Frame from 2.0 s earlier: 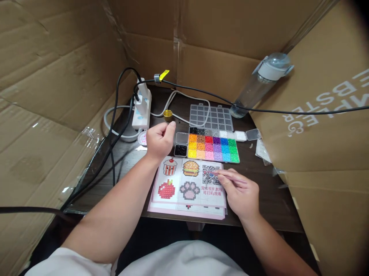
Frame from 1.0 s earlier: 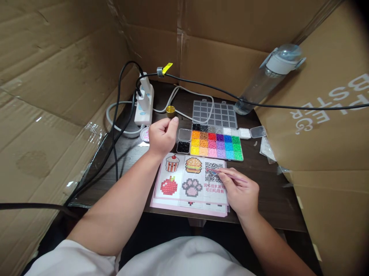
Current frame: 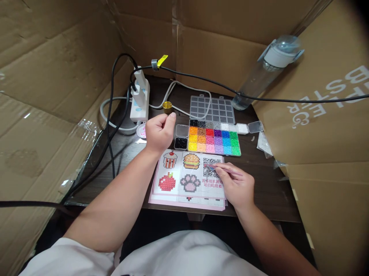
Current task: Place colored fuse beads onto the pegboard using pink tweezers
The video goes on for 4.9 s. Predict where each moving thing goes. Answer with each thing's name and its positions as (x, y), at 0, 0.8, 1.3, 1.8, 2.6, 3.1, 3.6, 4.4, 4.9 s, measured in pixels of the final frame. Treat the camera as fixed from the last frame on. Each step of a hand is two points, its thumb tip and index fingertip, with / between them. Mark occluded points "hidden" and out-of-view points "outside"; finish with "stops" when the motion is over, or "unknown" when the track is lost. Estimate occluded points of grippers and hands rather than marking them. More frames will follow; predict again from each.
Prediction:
pink tweezers: (226, 169) (227, 169) (262, 139) (224, 132) (223, 134) (223, 135) (228, 135) (227, 172) (227, 172)
right hand: (217, 168)/(213, 166) (219, 168)/(215, 166) (251, 135)/(249, 132) (217, 130)/(214, 130) (215, 132)/(213, 133) (215, 132)/(214, 132) (221, 131)/(219, 131) (219, 170)/(216, 167) (219, 170)/(215, 167)

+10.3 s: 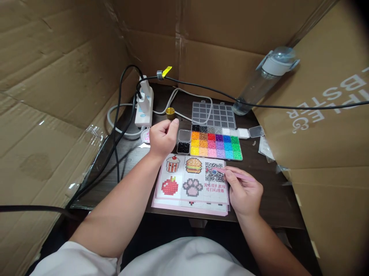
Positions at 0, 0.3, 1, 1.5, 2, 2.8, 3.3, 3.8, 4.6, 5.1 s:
pink tweezers: (236, 174) (236, 175) (236, 174) (238, 175) (241, 175) (239, 176) (238, 175) (239, 177) (229, 138) (227, 139)
left hand: (178, 120)/(165, 137) (177, 126)/(164, 137) (172, 135)/(163, 137) stops
right hand: (226, 172)/(222, 170) (227, 172)/(222, 170) (225, 173)/(221, 170) (229, 172)/(225, 171) (233, 172)/(232, 168) (228, 172)/(229, 168) (228, 172)/(227, 168) (227, 174)/(225, 171) (221, 134)/(221, 134) (220, 137)/(220, 137)

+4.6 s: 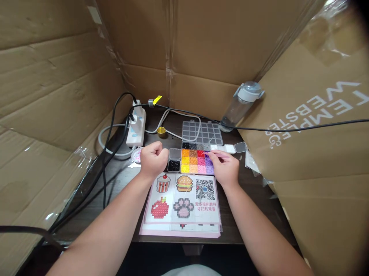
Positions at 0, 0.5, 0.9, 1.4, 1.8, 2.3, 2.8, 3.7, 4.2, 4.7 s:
pink tweezers: (217, 156) (216, 156) (215, 157) (216, 157) (225, 160) (221, 187) (224, 193) (222, 194) (223, 194) (220, 186)
right hand: (209, 151)/(209, 152) (209, 154)/(209, 154) (208, 154)/(207, 154) (209, 154)/(209, 155) (216, 156)/(216, 156) (211, 185)/(208, 185) (215, 192)/(211, 192) (213, 193)/(210, 194) (213, 194)/(210, 194) (211, 184)/(208, 185)

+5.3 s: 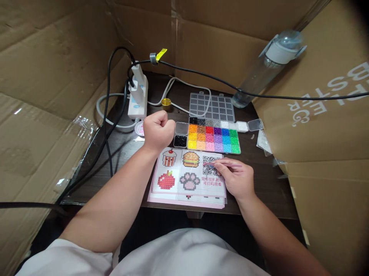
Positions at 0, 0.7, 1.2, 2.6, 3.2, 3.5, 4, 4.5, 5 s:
pink tweezers: (225, 165) (225, 164) (225, 164) (225, 165) (233, 163) (256, 133) (223, 129) stops
left hand: (169, 126)/(159, 129) (169, 126)/(159, 129) (169, 126)/(159, 129) (190, 152)/(192, 157) (185, 135)/(169, 137) (175, 117)/(157, 130) (169, 111)/(159, 131) stops
right hand: (215, 163)/(212, 163) (216, 163)/(212, 164) (216, 163)/(212, 163) (215, 164)/(212, 164) (220, 163)/(218, 162) (247, 130)/(242, 128) (217, 129)/(213, 128) stops

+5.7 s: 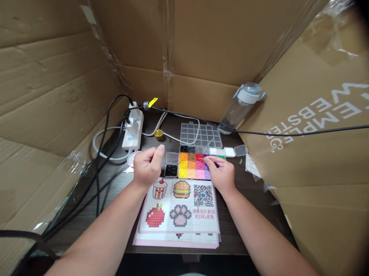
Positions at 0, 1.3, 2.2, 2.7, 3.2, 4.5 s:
pink tweezers: (213, 160) (214, 161) (229, 196) (228, 200) (227, 200) (217, 200)
right hand: (206, 158)/(204, 159) (207, 157)/(205, 158) (219, 193)/(217, 190) (217, 196)/(215, 194) (216, 197)/(214, 195) (207, 197)/(203, 197)

